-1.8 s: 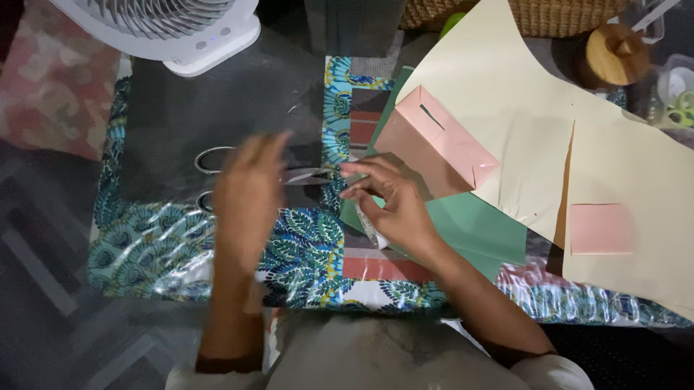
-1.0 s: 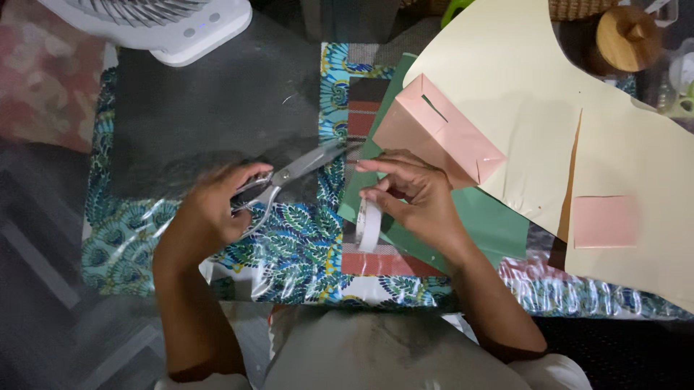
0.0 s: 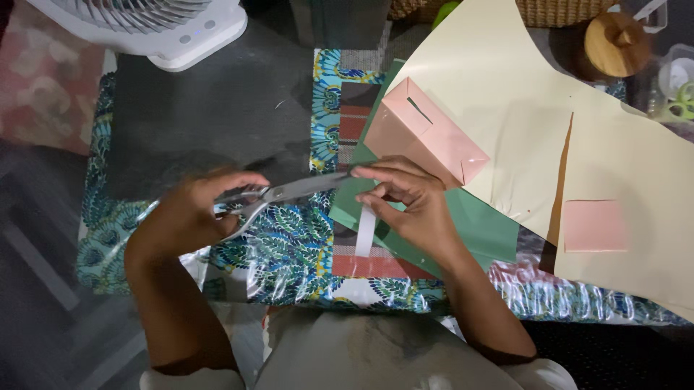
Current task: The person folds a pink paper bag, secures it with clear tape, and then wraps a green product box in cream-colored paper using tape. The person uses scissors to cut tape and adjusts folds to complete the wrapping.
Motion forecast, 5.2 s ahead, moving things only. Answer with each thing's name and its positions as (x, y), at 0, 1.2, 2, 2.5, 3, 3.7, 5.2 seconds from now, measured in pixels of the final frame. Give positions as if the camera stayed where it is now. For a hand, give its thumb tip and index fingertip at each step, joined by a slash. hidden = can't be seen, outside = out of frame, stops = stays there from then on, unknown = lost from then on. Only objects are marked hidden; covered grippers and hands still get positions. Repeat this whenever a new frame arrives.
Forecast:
silver metal scissors: (271, 195) (268, 186) (259, 171) stops
roll of clear tape: (365, 231) (372, 257) (408, 275) (455, 238) (454, 230) (456, 234) (455, 215)
pink paper bag: (426, 134) (426, 134) (426, 134) (414, 122) (409, 118) (408, 126) (309, 41)
left hand: (240, 220)/(267, 183) (250, 202)/(263, 168) (366, 149)/(361, 144) (381, 84)/(378, 85) (373, 80)/(368, 80) (406, 139)/(377, 65) (294, 56)/outside
right hand: (366, 198)/(356, 171) (360, 234)/(346, 183) (394, 251)/(394, 170) (453, 207)/(432, 151) (450, 203)/(425, 152) (454, 206)/(428, 159) (448, 190)/(451, 136)

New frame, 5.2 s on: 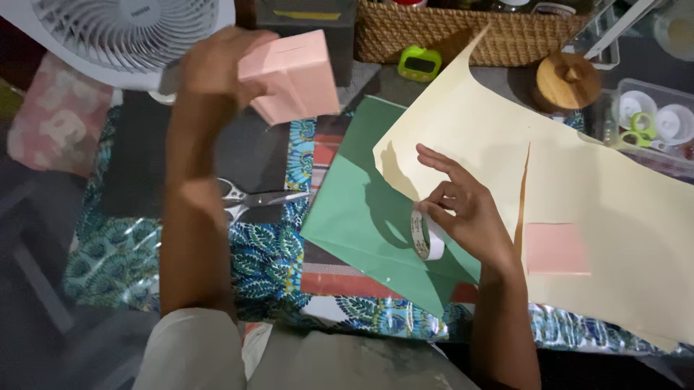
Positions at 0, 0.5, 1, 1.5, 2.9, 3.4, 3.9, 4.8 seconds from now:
roll of clear tape: (426, 233) (427, 233) (430, 234) (444, 230) (492, 259) (381, 206) (350, 168) (321, 137)
pink paper bag: (291, 78) (307, 71) (295, 61) stops
green and white barley box: hidden hidden hidden hidden outside outside (415, 215) (394, 222)
smaller cream wrapping sheet with pink back: (609, 241) (609, 241) (609, 241) (609, 241) (609, 241) (609, 241) (609, 241) (641, 219)
left hand: (275, 91)/(270, 39) (292, 92)/outside (294, 69)/outside (449, 212)/(452, 183) (488, 228)/(488, 224) (363, 187)/(362, 178) (323, 201)/(314, 174) (336, 201)/(286, 138)
right hand: (420, 209)/(418, 159) (420, 209)/(416, 161) (426, 208)/(425, 160) (474, 201)/(494, 139) outside outside (469, 211)/(469, 194) (538, 265)/(565, 251)

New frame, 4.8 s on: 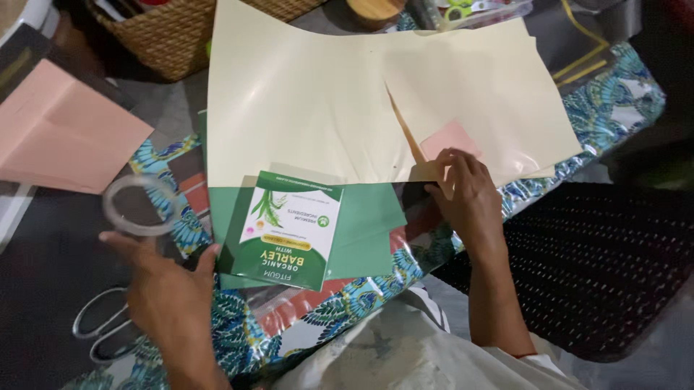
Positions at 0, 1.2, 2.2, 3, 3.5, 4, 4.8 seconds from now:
roll of clear tape: (142, 205) (155, 235) stops
green and white barley box: (286, 230) (269, 212) (300, 169) (307, 186) (306, 178) (301, 190) (318, 179)
smaller cream wrapping sheet with pink back: (477, 108) (407, 168) (304, 218) (299, 218) (299, 218) (286, 214) (308, 202)
small pink and cream paper square: (449, 145) (338, 218) hidden (427, 124) stops
left hand: (214, 251)/(96, 236) (301, 259)/(249, 185) (306, 236)/(296, 154) (286, 244)/(327, 179) (244, 289)/(267, 235) (283, 281)/(282, 274) (298, 201)/(279, 174)
right hand: (432, 186)/(444, 161) (343, 257)/(327, 226) (362, 233)/(356, 226) (366, 250)/(360, 200) (344, 236)/(337, 203) (329, 247)/(322, 213) (354, 118)/(358, 87)

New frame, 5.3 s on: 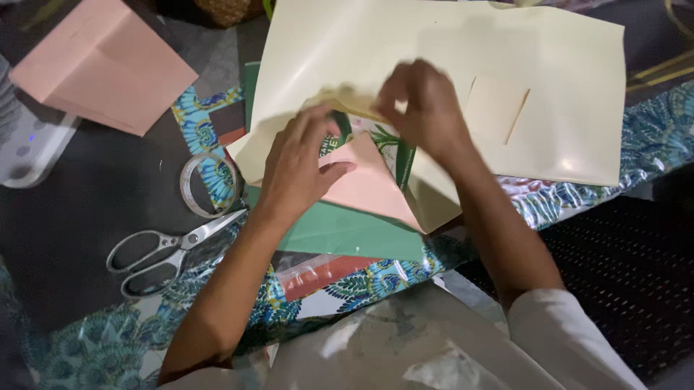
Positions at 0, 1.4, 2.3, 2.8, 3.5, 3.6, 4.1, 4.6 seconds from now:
green and white barley box: (367, 149) (354, 158) (349, 166) (343, 169) (337, 157) (336, 161) (321, 174) (300, 174)
smaller cream wrapping sheet with pink back: (356, 163) (360, 171) (334, 191) stops
left hand: (350, 168)/(332, 133) (311, 162)/(312, 156) (330, 154)/(322, 100) (326, 156)/(311, 106) (287, 177)/(295, 155) (284, 180)/(293, 167) (265, 182)/(285, 164) (179, 203)/(168, 175)
right hand: (375, 105)/(388, 95) (353, 189)/(355, 162) (408, 167)/(417, 131) (390, 182)/(405, 141) (389, 198)/(398, 186) (384, 213)/(384, 211) (391, 213)/(371, 208) (351, 206)/(318, 207)

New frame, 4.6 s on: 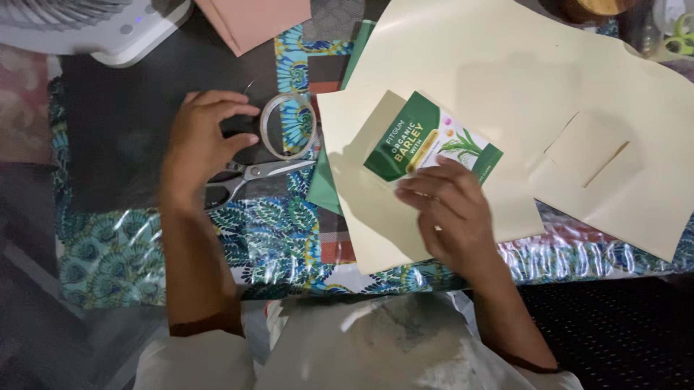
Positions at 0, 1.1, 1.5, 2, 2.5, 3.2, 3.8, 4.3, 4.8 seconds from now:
silver metal scissors: (244, 174) (244, 174) (244, 174) (244, 174) (244, 174) (234, 172) (307, 191) (264, 186) (228, 145)
roll of clear tape: (288, 126) (272, 112) (290, 128) (352, 225) (351, 248) (383, 225) (384, 228) (381, 238) (535, 251)
left hand: (252, 141)/(253, 111) (238, 105)/(233, 102) (268, 119)/(260, 110) (306, 171)/(302, 168) (323, 182)/(322, 134) (223, 201)/(213, 163) (271, 212)/(310, 159) (235, 206)/(249, 172) (242, 155)/(217, 117)
right hand: (426, 199)/(399, 189) (394, 112)/(359, 95) (284, 181)/(287, 104) (329, 211)/(332, 197) (334, 227)/(327, 200) (375, 188)/(365, 145) (374, 198)/(361, 153) (373, 214)/(362, 158) (545, 192)/(580, 98)

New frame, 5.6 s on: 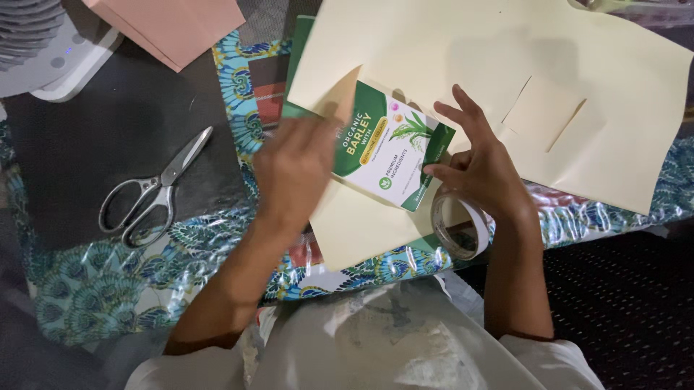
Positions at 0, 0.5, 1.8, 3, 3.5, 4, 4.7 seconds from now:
roll of clear tape: (460, 223) (456, 225) (489, 249) (449, 209) (480, 222) (485, 237) (490, 247)
smaller cream wrapping sheet with pink back: (374, 173) (372, 175) (382, 184) (377, 181) (377, 181) (378, 182) (378, 189)
left hand: (328, 137)/(333, 120) (362, 174)/(373, 148) (374, 157)/(362, 157) (374, 163)/(367, 158) (374, 150)/(365, 158) (368, 150)/(367, 156) (375, 166)/(340, 144)
right hand: (430, 174)/(439, 107) (427, 176)/(450, 92) (452, 177)/(467, 120) (395, 141)/(387, 121) (426, 142)/(425, 103) (434, 175)/(438, 125) (431, 178)/(440, 126)

